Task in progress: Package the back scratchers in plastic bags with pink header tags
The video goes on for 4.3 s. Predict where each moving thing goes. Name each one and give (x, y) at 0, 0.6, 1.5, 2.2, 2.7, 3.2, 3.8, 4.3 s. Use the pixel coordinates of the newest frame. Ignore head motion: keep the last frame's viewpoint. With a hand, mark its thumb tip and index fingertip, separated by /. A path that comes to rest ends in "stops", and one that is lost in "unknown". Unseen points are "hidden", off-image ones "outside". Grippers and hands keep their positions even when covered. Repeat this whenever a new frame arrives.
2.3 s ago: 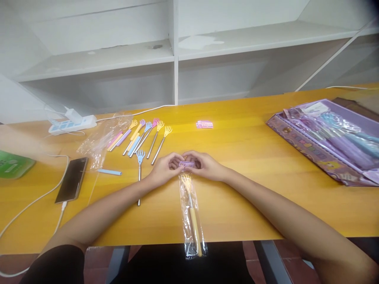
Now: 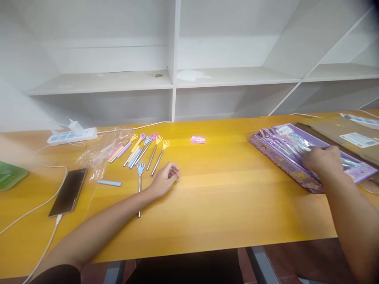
bagged yellow back scratcher with pink header tag: (332, 160) (315, 154) stops
yellow-claw telescopic back scratcher: (160, 159) (160, 159) (181, 168) (180, 166) (191, 161) stops
yellow handle sleeve: (136, 145) (136, 145) (136, 145) (152, 152) (164, 158) (162, 162) (163, 166) (164, 165)
left hand: (176, 177)/(177, 172) (174, 178)/(178, 174) (168, 174)/(170, 178) (136, 148)/(139, 149) (161, 163)/(163, 158) (162, 165)/(163, 163) (162, 166)/(164, 166) (162, 161)/(163, 166)
right hand: (306, 149)/(306, 150) (193, 157)/(190, 158) (184, 171)/(181, 169) (185, 168)/(185, 169) (195, 161)/(202, 165) stops

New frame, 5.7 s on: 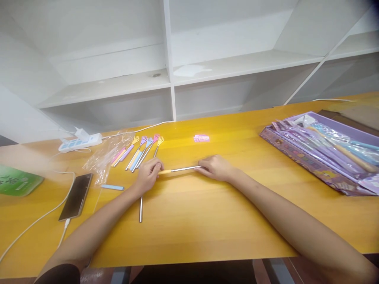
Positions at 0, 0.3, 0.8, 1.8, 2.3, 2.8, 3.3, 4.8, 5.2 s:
yellow-claw telescopic back scratcher: (189, 168) (190, 169) (190, 171) (186, 182) (185, 186) (184, 190) (184, 191) (181, 181) (198, 166)
yellow handle sleeve: (163, 172) (162, 173) (161, 175) (166, 183) (169, 188) (170, 191) (172, 192) (165, 184) (114, 173)
left hand: (160, 163)/(162, 171) (159, 163)/(162, 171) (158, 164)/(162, 173) (162, 173)/(166, 182) (164, 178)/(168, 187) (166, 182)/(170, 190) (169, 184)/(171, 193) (177, 185)/(170, 183) (124, 172)/(119, 174)
right hand: (196, 168)/(204, 171) (196, 170)/(204, 173) (196, 171)/(204, 174) (188, 182)/(196, 184) (185, 188)/(193, 190) (183, 193)/(193, 194) (184, 195)/(192, 196) (184, 180)/(187, 180) (267, 156)/(259, 156)

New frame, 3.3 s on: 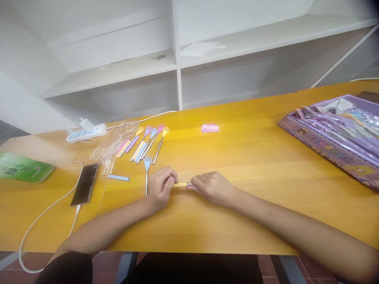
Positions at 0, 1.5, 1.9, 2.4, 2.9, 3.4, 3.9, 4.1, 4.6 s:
yellow-claw telescopic back scratcher: (189, 184) (186, 173) (205, 158) (212, 166) (192, 152) (188, 152) (215, 160) (216, 163) (211, 162)
yellow handle sleeve: (177, 185) (170, 176) (118, 164) (119, 169) (142, 162) (168, 155) (121, 163) stops
left hand: (173, 176)/(176, 185) (182, 177)/(175, 174) (128, 163)/(123, 164) (119, 166)/(120, 170) unknown
right hand: (189, 187)/(198, 188) (190, 172)/(192, 172) (285, 147)/(276, 147) (295, 158)/(306, 165) (212, 151)/(210, 155) (198, 152)/(200, 155) unknown

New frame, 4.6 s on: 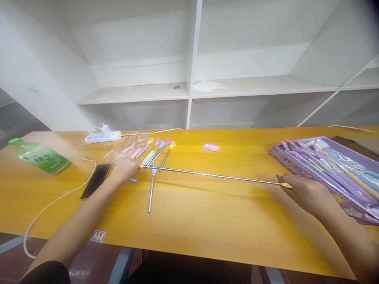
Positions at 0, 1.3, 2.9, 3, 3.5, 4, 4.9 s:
yellow-claw telescopic back scratcher: (212, 175) (191, 174) (195, 168) (195, 171) (194, 174) (202, 165) (204, 174)
yellow handle sleeve: (131, 166) (174, 172) (178, 166) (178, 169) (178, 173) (187, 170) (196, 187)
left hand: (137, 165)/(136, 168) (178, 172)/(178, 176) (179, 168)/(181, 172) (181, 169)/(182, 172) (181, 174)/(182, 177) (192, 171)/(190, 174) (138, 143)/(133, 138)
right hand: (280, 185)/(280, 187) (201, 174)/(201, 177) (214, 169)/(209, 171) (205, 170)/(200, 171) (202, 174)/(201, 177) (212, 164)/(214, 159) (203, 162)/(202, 170)

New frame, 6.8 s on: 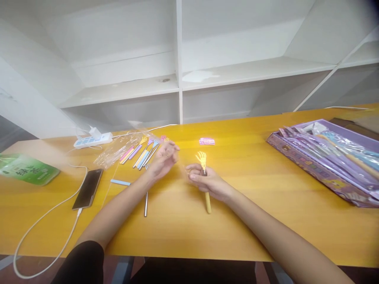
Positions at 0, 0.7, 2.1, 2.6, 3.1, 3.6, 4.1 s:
yellow-claw telescopic back scratcher: (205, 177) (208, 175) (209, 173) (210, 173) (209, 172) (217, 154) (209, 159)
yellow handle sleeve: (208, 200) (213, 196) (211, 193) (212, 193) (211, 192) (216, 171) (224, 165)
clear plastic bag: (163, 155) (179, 164) (175, 164) (170, 169) (175, 166) (170, 159) (168, 156)
left hand: (175, 152)/(174, 146) (191, 182)/(193, 156) (190, 180)/(190, 161) (191, 181)/(189, 164) (190, 175)/(187, 163) (182, 161)/(177, 154) (181, 161)/(177, 152)
right hand: (190, 175)/(187, 169) (192, 170)/(195, 171) (194, 165)/(199, 169) (194, 167)/(197, 169) (193, 167)/(197, 168) (211, 152)/(208, 151) (206, 159)/(208, 167)

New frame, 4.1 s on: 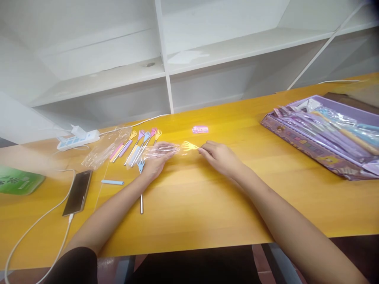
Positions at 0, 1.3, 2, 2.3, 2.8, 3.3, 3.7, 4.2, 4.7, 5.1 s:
yellow-claw telescopic back scratcher: (203, 149) (198, 155) (196, 156) (195, 157) (186, 158) (172, 152) (165, 152) (165, 149) (166, 145) (164, 144)
yellow handle sleeve: (218, 154) (213, 158) (211, 159) (209, 161) (199, 164) (187, 158) (180, 163) (177, 161) stops
clear plastic bag: (159, 151) (163, 153) (163, 152) (163, 152) (161, 148) (154, 145) (156, 147) (164, 147) (165, 145) (163, 143)
left hand: (173, 154)/(168, 145) (177, 158)/(171, 148) (176, 159)/(171, 147) (178, 160)/(172, 148) (180, 158)/(175, 151) (175, 154)/(168, 145) (178, 160)/(174, 148) (187, 171)/(184, 156) (188, 178)/(192, 163) (184, 173)/(190, 158)
right hand: (199, 149)/(202, 157) (196, 155)/(196, 160) (194, 156)/(195, 163) (192, 158)/(193, 165) (189, 163)/(188, 164) (194, 163)/(189, 163) (184, 171)/(185, 169) (186, 169)/(187, 171) (185, 171)/(186, 173) (187, 169)/(183, 172)

